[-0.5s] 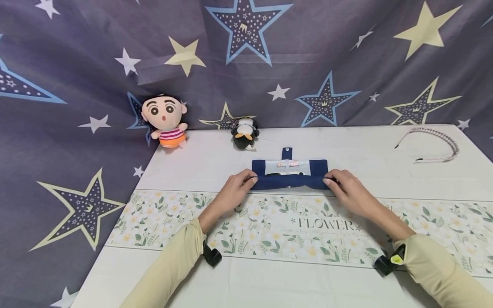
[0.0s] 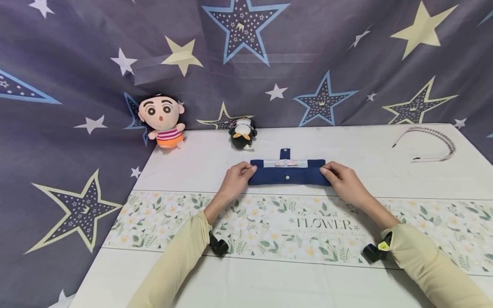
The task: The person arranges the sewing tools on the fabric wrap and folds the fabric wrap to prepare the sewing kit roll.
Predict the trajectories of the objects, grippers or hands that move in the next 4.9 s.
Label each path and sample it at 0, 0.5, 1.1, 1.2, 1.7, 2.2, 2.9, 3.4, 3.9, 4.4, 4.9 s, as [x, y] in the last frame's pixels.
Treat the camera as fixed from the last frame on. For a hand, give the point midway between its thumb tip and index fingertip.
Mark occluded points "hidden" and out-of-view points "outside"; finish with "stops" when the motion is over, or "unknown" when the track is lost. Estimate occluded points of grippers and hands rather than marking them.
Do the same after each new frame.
right hand: [316, 172] [315, 170] [315, 169] [314, 169] [314, 167] [293, 150] [282, 149] [281, 160] [280, 171] [281, 173] [280, 177]

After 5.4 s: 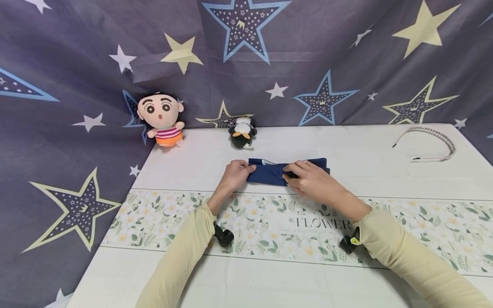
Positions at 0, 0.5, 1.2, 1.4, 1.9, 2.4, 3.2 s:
right hand: [281, 180] [281, 178] [321, 170] stops

